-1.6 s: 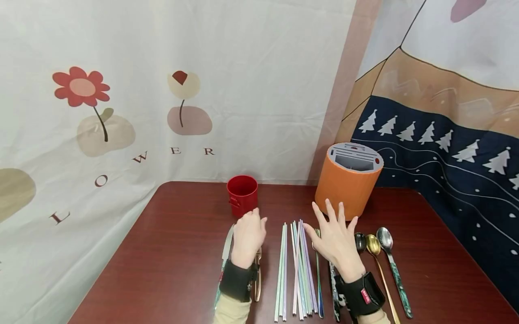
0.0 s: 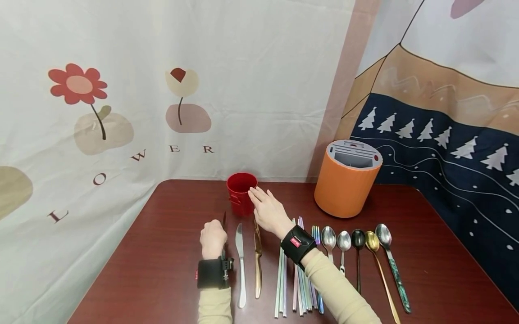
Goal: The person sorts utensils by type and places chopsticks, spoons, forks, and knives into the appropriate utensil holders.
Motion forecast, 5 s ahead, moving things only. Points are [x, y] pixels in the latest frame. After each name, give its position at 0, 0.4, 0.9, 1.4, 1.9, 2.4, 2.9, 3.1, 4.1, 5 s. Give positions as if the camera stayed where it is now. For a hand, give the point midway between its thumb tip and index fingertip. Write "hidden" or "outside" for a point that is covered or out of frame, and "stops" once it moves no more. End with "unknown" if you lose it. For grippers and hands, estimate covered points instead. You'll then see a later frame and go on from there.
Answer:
green-handled table knife: [224, 248] [218, 212] [220, 182] [230, 182] stops
left hand: [221, 234] [217, 208] [217, 177] [226, 178] [231, 183] [230, 184] [227, 188] [229, 195] [244, 250] [240, 242]

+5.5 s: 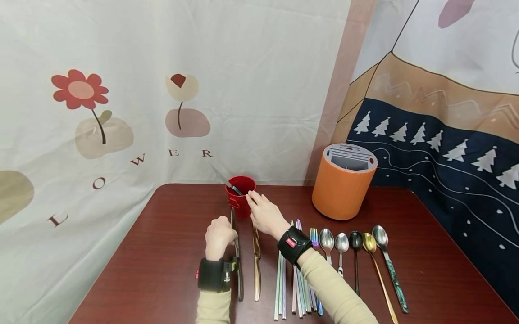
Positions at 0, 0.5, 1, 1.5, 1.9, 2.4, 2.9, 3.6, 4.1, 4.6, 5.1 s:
silver table knife: [238, 253] [235, 242] [234, 235] [232, 226] [229, 212] [223, 197] [222, 187] [230, 186] stops
left hand: [233, 238] [226, 229] [226, 225] [226, 216] [224, 206] [218, 197] [216, 192] [226, 187] [225, 188] [225, 187] [229, 198]

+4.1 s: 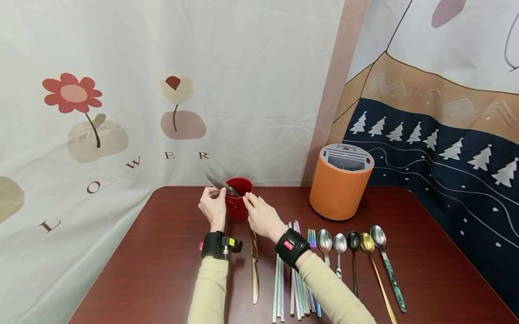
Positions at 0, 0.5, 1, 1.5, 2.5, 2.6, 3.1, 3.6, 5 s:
gold table knife: [255, 264] [255, 264] [255, 264] [255, 264] [255, 264] [255, 264] [254, 262] [245, 254] [229, 196]
left hand: [222, 190] [222, 189] [225, 200] [240, 226] [254, 240] [255, 241] [252, 245] [241, 235] [233, 194]

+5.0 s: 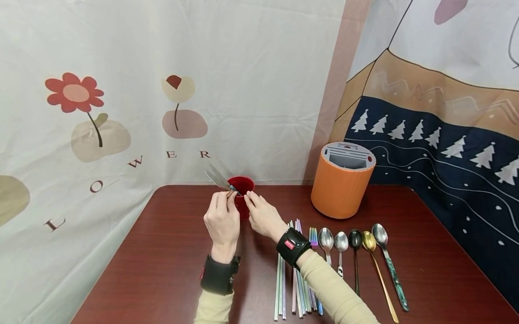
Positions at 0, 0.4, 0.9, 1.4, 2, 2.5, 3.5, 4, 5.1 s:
green-handled spoon: [390, 264] [390, 264] [390, 264] [390, 264] [390, 264] [390, 264] [390, 264] [390, 264] [400, 224]
left hand: [234, 193] [238, 196] [235, 196] [230, 197] [237, 199] [238, 199] [280, 189] [328, 172] [340, 169]
right hand: [249, 206] [249, 206] [249, 206] [248, 206] [257, 201] [328, 207] [391, 258] [390, 260] [404, 222]

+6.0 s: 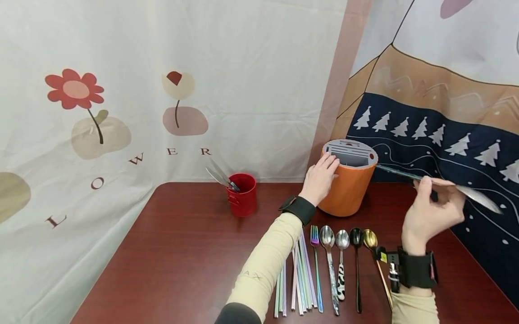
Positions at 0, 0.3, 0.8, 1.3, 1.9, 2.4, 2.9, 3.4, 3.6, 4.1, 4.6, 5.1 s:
green-handled spoon: [434, 182] [402, 161] [379, 158] [369, 161] stops
long gold spoon: [379, 269] [379, 269] [379, 269] [379, 269] [379, 269] [379, 269] [379, 269] [379, 269] [380, 270] [387, 255] [391, 225] [407, 202]
right hand: [432, 178] [404, 157] [382, 156] [381, 161] [390, 185] [381, 219] [380, 253] [377, 256] [378, 255] [389, 245] [399, 216] [414, 198]

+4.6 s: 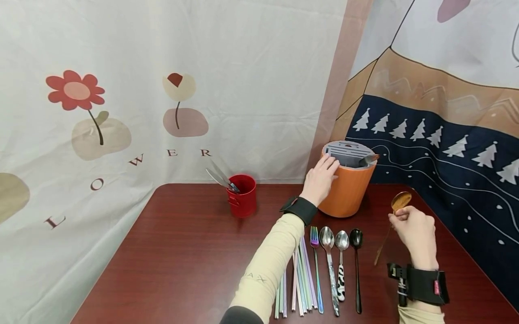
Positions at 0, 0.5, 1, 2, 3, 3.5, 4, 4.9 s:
long gold spoon: [390, 226] [406, 202] [410, 198] [395, 162] [372, 160] stops
right hand: [398, 217] [412, 199] [424, 192] [406, 156] [376, 162] [377, 177] [373, 197] [364, 246]

